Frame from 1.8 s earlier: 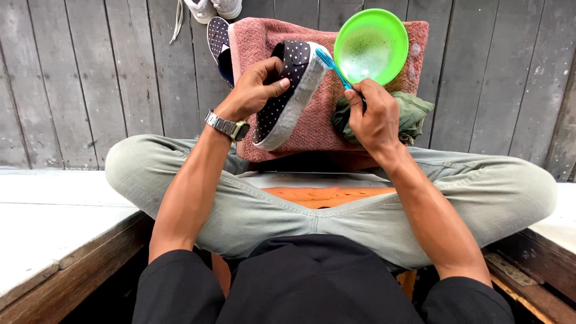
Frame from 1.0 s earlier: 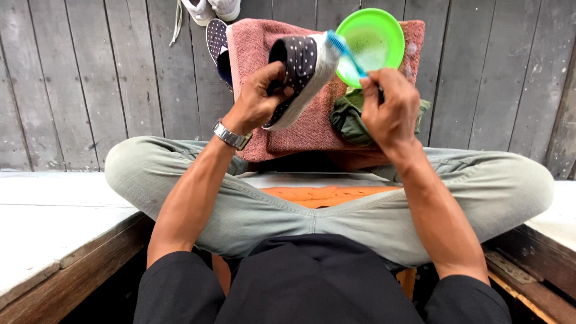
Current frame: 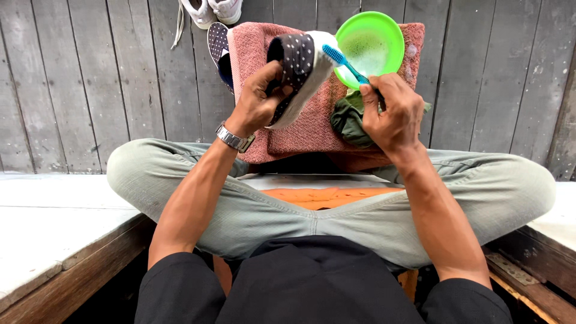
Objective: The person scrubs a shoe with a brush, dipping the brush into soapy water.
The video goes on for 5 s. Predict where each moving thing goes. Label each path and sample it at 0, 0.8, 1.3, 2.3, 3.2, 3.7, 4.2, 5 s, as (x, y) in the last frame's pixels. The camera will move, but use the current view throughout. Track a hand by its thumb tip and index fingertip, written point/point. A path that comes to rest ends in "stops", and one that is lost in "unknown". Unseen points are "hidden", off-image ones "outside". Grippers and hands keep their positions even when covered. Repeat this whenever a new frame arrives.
navy polka dot shoe: (301, 76) (302, 78) (288, 74) (278, 81) (278, 86) (282, 88) (282, 86) (283, 96)
blue toothbrush: (351, 69) (357, 72) (337, 85) (319, 116) (336, 75) (326, 80) (312, 100) (320, 107)
left hand: (294, 87)/(290, 87) (288, 92)/(288, 89) (275, 67)/(276, 59) (271, 58)/(270, 61) (269, 51)/(280, 63) (273, 55)/(283, 66) (270, 55)/(282, 63) (280, 59)/(278, 77)
right hand: (363, 83)/(366, 85) (370, 83)/(375, 86) (351, 90)/(357, 88) (337, 119)/(342, 116) (350, 91)/(353, 93) (340, 100)/(341, 102) (320, 125)/(323, 120) (338, 113)/(336, 107)

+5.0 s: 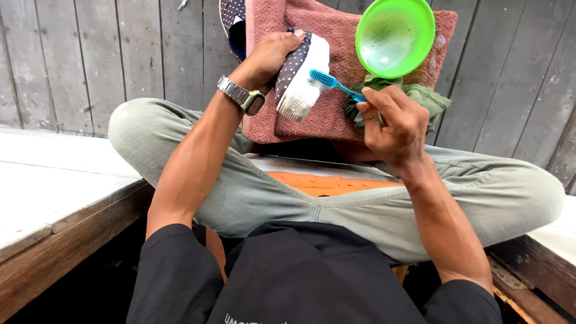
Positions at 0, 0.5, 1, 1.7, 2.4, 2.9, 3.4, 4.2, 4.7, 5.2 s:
navy polka dot shoe: (301, 75) (307, 86) (306, 85) (309, 86) (309, 84) (307, 82) (309, 82) (308, 80) stops
blue toothbrush: (345, 90) (335, 112) (344, 99) (334, 113) (351, 101) (344, 105) (343, 102) (342, 107) (330, 117) (339, 105)
left hand: (304, 33)/(300, 53) (311, 46)/(302, 68) (311, 41)/(301, 65) (313, 42)/(299, 64) (311, 42)/(303, 64) (308, 38)/(297, 63) (309, 40)/(296, 62) (307, 38)/(295, 61) stops
right hand: (363, 99)/(363, 92) (353, 117)/(357, 111) (361, 106)/(368, 106) (355, 115)/(361, 113) (365, 112)/(375, 103) (362, 113)/(370, 112) (362, 107)/(372, 106) (362, 108)/(374, 105) (349, 115)/(361, 116) (357, 106)/(371, 103)

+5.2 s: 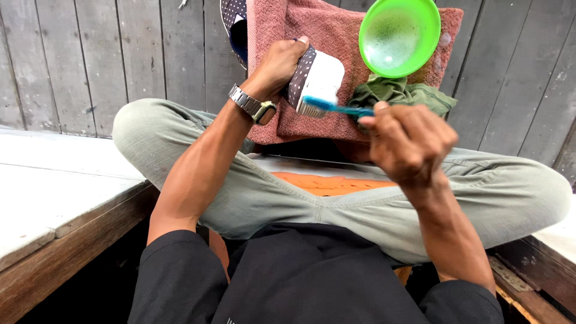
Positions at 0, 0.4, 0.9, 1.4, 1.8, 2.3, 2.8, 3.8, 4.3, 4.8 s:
blue toothbrush: (343, 110) (348, 106) (342, 114) (352, 103) (342, 117) (347, 103) (349, 94) (374, 60) (386, 55) (341, 100)
left hand: (307, 38)/(299, 60) (311, 41)/(303, 63) (311, 42)/(305, 66) (311, 42)/(303, 65) (312, 44)/(304, 67) (311, 45)/(302, 69) (311, 48)/(302, 69) (314, 46)/(319, 64) (318, 54)/(316, 72) (313, 47)/(311, 67)
right hand: (361, 111)/(375, 109) (362, 113)/(373, 110) (361, 117)/(369, 116) (369, 111)/(378, 107) (359, 122)/(366, 118) (365, 116)/(369, 114) (367, 106)/(370, 115) (386, 76)/(393, 90) (396, 74)/(401, 85) (354, 112)/(357, 119)

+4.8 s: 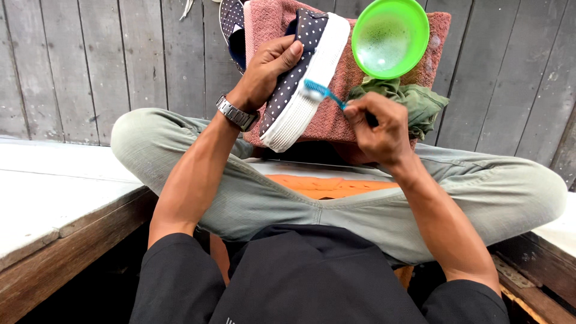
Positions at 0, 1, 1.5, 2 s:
blue toothbrush: (333, 97) (331, 88) (316, 116) (336, 94)
left hand: (303, 47)/(303, 66) (291, 37)/(309, 38) (291, 33)/(309, 43) (301, 32)/(301, 51)
right hand: (346, 109)/(349, 115) (341, 107)/(344, 118) (329, 127)/(333, 131) (348, 105)/(354, 114)

